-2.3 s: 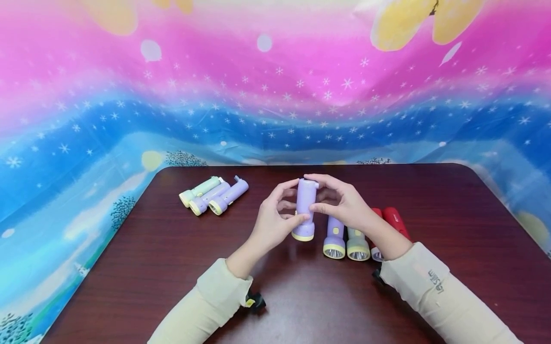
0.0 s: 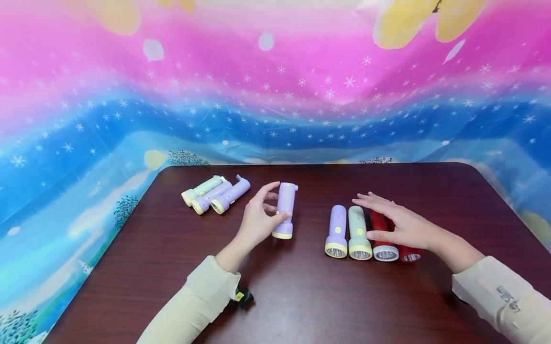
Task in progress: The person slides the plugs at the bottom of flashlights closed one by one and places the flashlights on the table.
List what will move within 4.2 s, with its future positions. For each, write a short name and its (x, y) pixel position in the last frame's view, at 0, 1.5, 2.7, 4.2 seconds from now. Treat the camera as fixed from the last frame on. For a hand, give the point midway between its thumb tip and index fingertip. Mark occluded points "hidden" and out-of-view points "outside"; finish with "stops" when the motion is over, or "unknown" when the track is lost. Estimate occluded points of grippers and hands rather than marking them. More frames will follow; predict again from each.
purple flashlight with yellow rim: (285, 210) (309, 224) (314, 227) (317, 228)
left hand: (287, 198) (318, 213) (321, 217) (265, 192)
right hand: (364, 219) (361, 232) unknown

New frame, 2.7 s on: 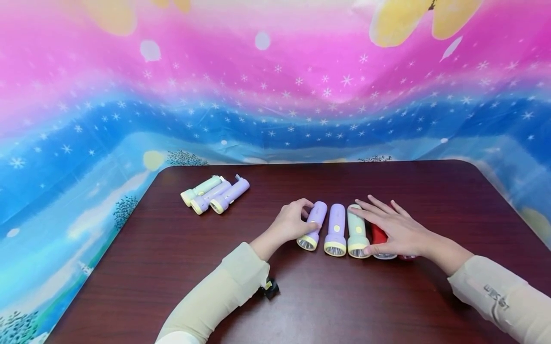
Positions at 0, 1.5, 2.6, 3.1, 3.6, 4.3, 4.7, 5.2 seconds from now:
purple flashlight with yellow rim: (230, 195) (230, 195) (234, 197) (238, 200) (240, 200) stops
left hand: (319, 216) (263, 191) (238, 187) (242, 192) stops

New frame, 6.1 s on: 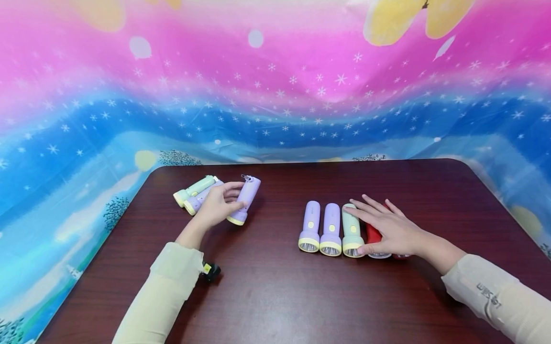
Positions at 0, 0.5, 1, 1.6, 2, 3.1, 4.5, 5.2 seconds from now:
purple flashlight with yellow rim: (245, 200) (254, 199) (259, 197) (267, 193) (274, 190) (292, 194) (300, 198) (302, 201)
left hand: (247, 194) (256, 194) (261, 191) (268, 187) (274, 184) (291, 187) (300, 192) (302, 194)

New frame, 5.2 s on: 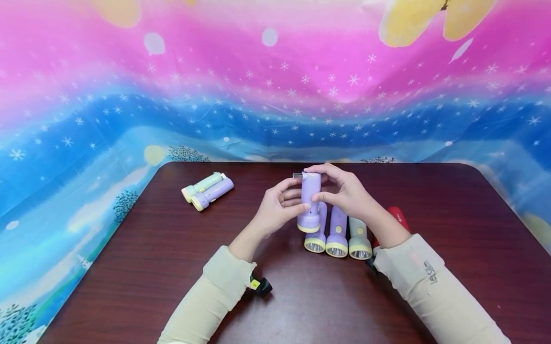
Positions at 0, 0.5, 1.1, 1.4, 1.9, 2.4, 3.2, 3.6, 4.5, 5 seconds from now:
purple flashlight with yellow rim: (310, 202) (311, 203) (311, 203) (311, 205) (310, 204) (311, 202) (310, 195) (307, 196) (295, 195) (281, 196)
left hand: (310, 194) (310, 196) (311, 196) (310, 196) (310, 196) (311, 194) (313, 197) (312, 197) (298, 192) (283, 193)
right hand: (312, 184) (312, 186) (314, 187) (315, 188) (316, 188) (319, 186) (317, 182) (314, 182) (332, 179) (359, 188)

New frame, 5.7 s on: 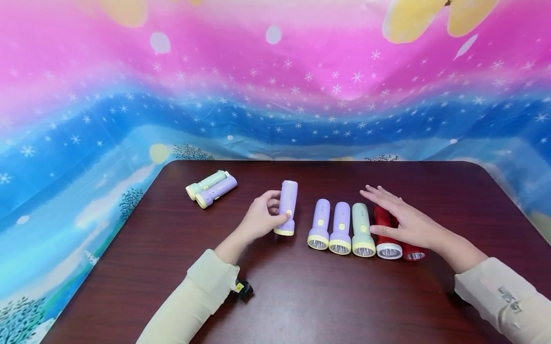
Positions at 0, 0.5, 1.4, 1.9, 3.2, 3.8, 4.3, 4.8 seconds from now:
purple flashlight with yellow rim: (287, 207) (294, 212) (301, 217) stops
left hand: (289, 204) (297, 210) (303, 212) (305, 212) (302, 214) (301, 214) (290, 208) (262, 196)
right hand: (369, 212) (364, 220) (361, 224) unknown

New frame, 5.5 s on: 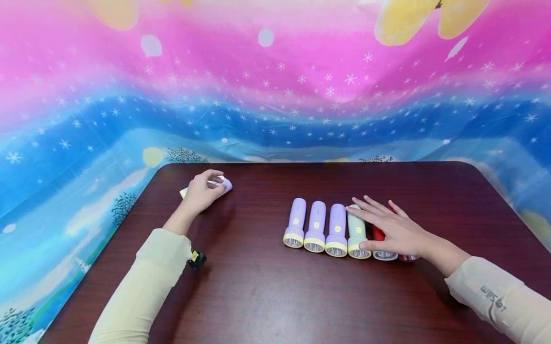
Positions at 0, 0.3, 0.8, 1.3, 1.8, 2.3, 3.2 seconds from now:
left hand: (226, 179) (220, 178) (215, 181) (219, 184) (223, 189) (224, 192) (228, 194)

